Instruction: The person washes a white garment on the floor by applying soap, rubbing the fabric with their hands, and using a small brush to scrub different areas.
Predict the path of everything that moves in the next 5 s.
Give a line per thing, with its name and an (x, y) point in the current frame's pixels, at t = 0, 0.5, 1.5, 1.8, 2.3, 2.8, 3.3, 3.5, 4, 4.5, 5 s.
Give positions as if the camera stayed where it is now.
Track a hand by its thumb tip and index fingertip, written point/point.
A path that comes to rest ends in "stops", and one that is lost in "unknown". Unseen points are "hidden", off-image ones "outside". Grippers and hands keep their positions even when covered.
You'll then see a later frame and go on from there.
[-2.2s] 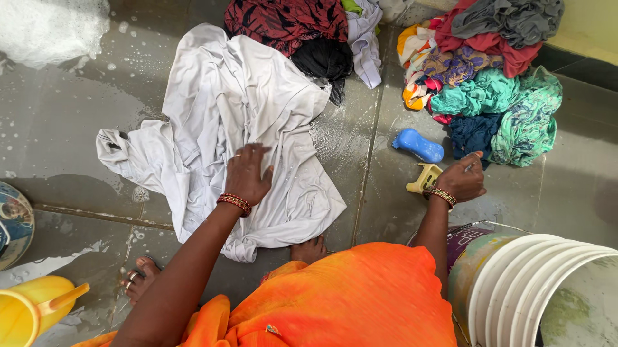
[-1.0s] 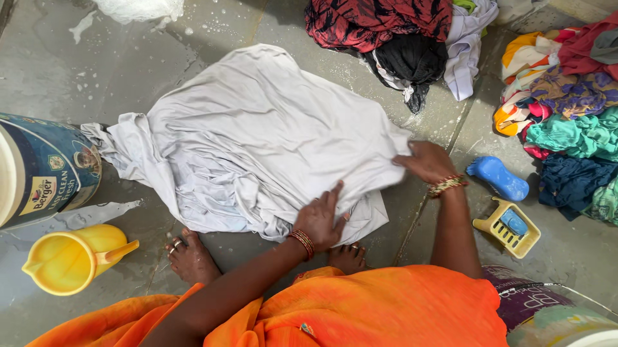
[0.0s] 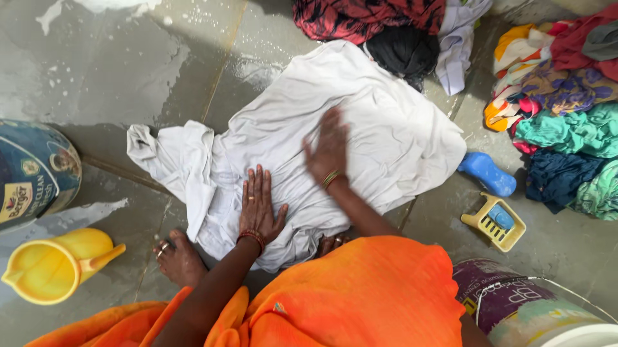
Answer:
white garment: (304, 154) (305, 145) (305, 145) (304, 154) (307, 154) (301, 149) (299, 138) (310, 140) (319, 156) (300, 162) (314, 160)
blue soap bar: (501, 217) (501, 217) (501, 217) (501, 217) (501, 217) (501, 217) (501, 217) (501, 217) (503, 203) (527, 193) (257, 184)
left hand: (283, 199)/(263, 168) (253, 188)/(233, 162) (242, 196)/(237, 163) (244, 198)/(237, 165) (242, 195)/(236, 162) (242, 191)/(236, 161) (250, 184)/(240, 152) (255, 180)/(243, 146) (258, 186)/(246, 155) (270, 181)/(274, 160) (255, 198)/(244, 190)
right hand: (315, 136)/(337, 115) (405, 95)/(443, 89) (331, 135)/(356, 107) (359, 118)/(387, 101) (411, 87)/(450, 80) (359, 106)/(390, 82) (323, 190)/(337, 158) (404, 173)/(427, 156) (505, 193)/(522, 215) (540, 174)/(539, 177) (255, 171)/(263, 160)

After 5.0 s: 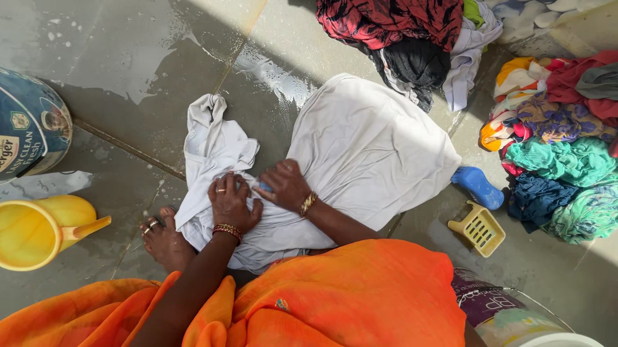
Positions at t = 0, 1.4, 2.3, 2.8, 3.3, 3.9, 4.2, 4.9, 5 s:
white garment: (323, 169) (320, 182) (329, 174) (331, 169) (322, 178) (325, 175) (317, 180) (467, 66) (471, 43)
blue soap bar: (267, 186) (277, 106) (277, 106) (277, 106) (276, 105) (432, 115) (373, 180) outside outside
left hand: (260, 200)/(250, 191) (255, 208)/(247, 203) (254, 211)/(246, 199) (254, 208)/(246, 197) (253, 207)/(247, 198) (266, 206)/(255, 180) (272, 203)/(264, 175) outside (188, 34)/(198, 4)
right hand: (264, 172)/(273, 162) (341, 95)/(358, 67) (268, 187)/(262, 158) (263, 196)/(259, 165) (287, 107)/(284, 86) (401, 105)/(417, 109) (373, 179)/(380, 168) outside outside

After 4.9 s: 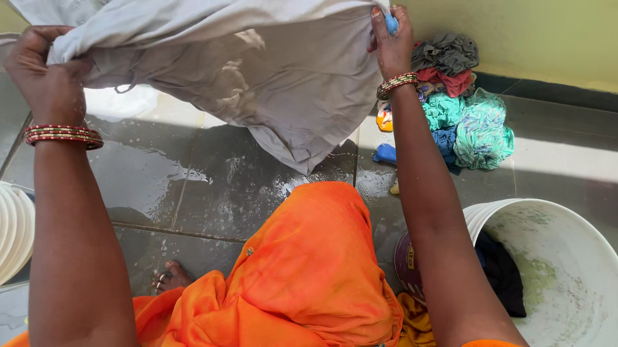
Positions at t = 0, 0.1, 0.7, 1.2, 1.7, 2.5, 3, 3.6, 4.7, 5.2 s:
white garment: (251, 63) (259, 57) (227, 135) (236, 143) (225, 141) (224, 148) (239, 146) (239, 141) (231, 134) (227, 135)
blue soap bar: (391, 24) (390, 47) hidden hidden (408, 162) stops
blue scrub brush: (385, 154) (385, 154) (385, 154) (385, 154) (385, 154) (385, 154) (385, 154) (371, 152) (184, 173) (168, 149)
left hand: (89, 65)/(77, 44) (120, 101)/(121, 84) (198, 207)/(197, 202) (222, 215)/(220, 210) (225, 211)/(210, 188) (229, 209)/(220, 180) (213, 206)/(190, 186) (176, 217)/(171, 210) (208, 201)/(165, 177) (211, 202)/(168, 178)
right hand: (373, 15)/(378, 23) (372, 38)/(375, 44) (395, 152)/(382, 163) (416, 159)/(418, 156) (289, 151)/(287, 130) (271, 187)/(275, 161) (285, 197)/(288, 176) (371, 159)/(382, 142) (194, 183)/(176, 169) (181, 165)/(163, 154)

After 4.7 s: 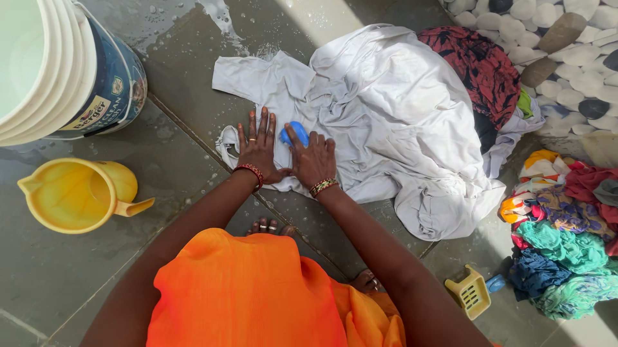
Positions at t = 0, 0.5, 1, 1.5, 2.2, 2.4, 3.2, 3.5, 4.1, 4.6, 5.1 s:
white garment: (372, 130) (367, 128) (368, 126) (368, 127) (372, 124) (371, 123) (380, 124) (379, 122) (380, 125) (365, 127) (361, 137)
blue scrub brush: (296, 138) (303, 99) (297, 76) (298, 84) (299, 147) (304, 80) (299, 123) (294, 147) (302, 146) (410, 168) (420, 234)
left hand: (290, 174)/(268, 115) (293, 180)/(269, 119) (295, 177)/(271, 114) (294, 175)/(271, 111) (289, 172)/(271, 108) (293, 172)/(269, 111) (292, 174)/(274, 109) (291, 172)/(274, 108) (293, 171)/(277, 111) (307, 170)/(294, 125) (255, 157)/(271, 152)
right hand: (293, 149)/(289, 121) (297, 121)/(289, 95) (291, 95)/(286, 66) (293, 105)/(289, 77) (295, 153)/(287, 126) (296, 99)/(292, 71) (294, 138)/(287, 111) (291, 152)/(284, 124) (298, 160)/(290, 135) (390, 168)/(422, 166) (405, 234)/(429, 241)

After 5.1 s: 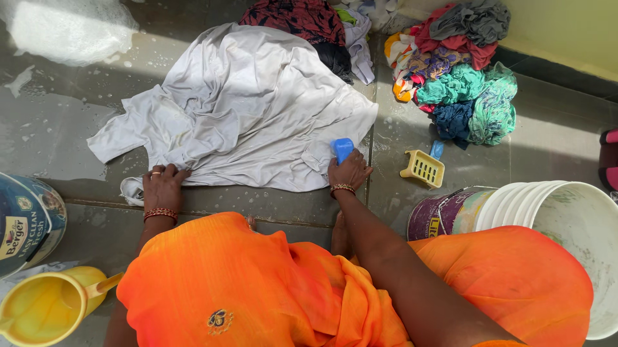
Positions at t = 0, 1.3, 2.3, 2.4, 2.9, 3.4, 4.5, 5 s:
white garment: (246, 114) (235, 117) (226, 115) (222, 113) (221, 113) (223, 112) (232, 111) (227, 115)
blue scrub brush: (343, 151) (349, 123) (278, 118) (278, 115) (212, 159) (327, 111) (370, 114) (298, 118)
left hand: (180, 184)/(190, 172) (212, 177)/(200, 125) (193, 177)/(182, 157) (194, 179)/(183, 158) (192, 190)/(185, 183) (185, 195)/(181, 192) (199, 191)/(193, 190) (194, 193)/(187, 194)
right hand: (334, 160)/(353, 152) (339, 127)/(355, 107) (272, 138)/(287, 114) (274, 134)/(288, 105) (216, 168)/(206, 142) (312, 126)/(314, 100) (358, 122)/(364, 100) (296, 136)/(284, 115)

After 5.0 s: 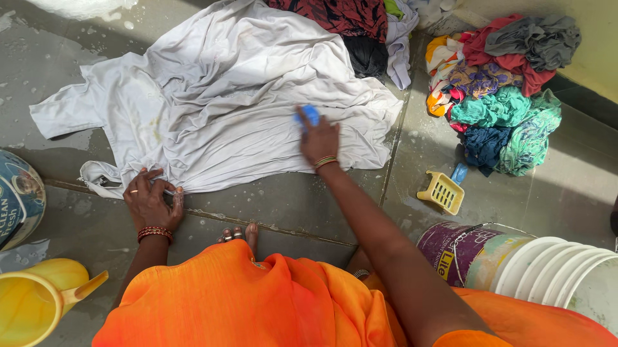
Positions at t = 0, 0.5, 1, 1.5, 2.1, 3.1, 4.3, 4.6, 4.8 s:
white garment: (227, 104) (228, 107) (223, 112) (225, 110) (213, 113) (227, 104) (234, 108) (232, 110) (223, 110)
blue scrub brush: (308, 118) (176, 180) (303, 129) (401, 119) (380, 110) (209, 165) (397, 135) (358, 167) (353, 171)
left hand: (180, 190)/(172, 191) (172, 191)/(165, 193) (175, 191)/(170, 201) (173, 189)/(168, 197) (170, 192)/(163, 198) (167, 187)/(162, 187) (185, 184)/(174, 180) (283, 203)/(297, 173) (273, 186)/(292, 171)
right hand: (303, 137)/(293, 112) (192, 191)/(173, 165) (297, 142)/(301, 112) (385, 126)/(397, 102) (364, 119)/(370, 95) (223, 174)/(215, 143) (382, 144)/(397, 119) (346, 177)/(362, 151) (342, 177)/(360, 153)

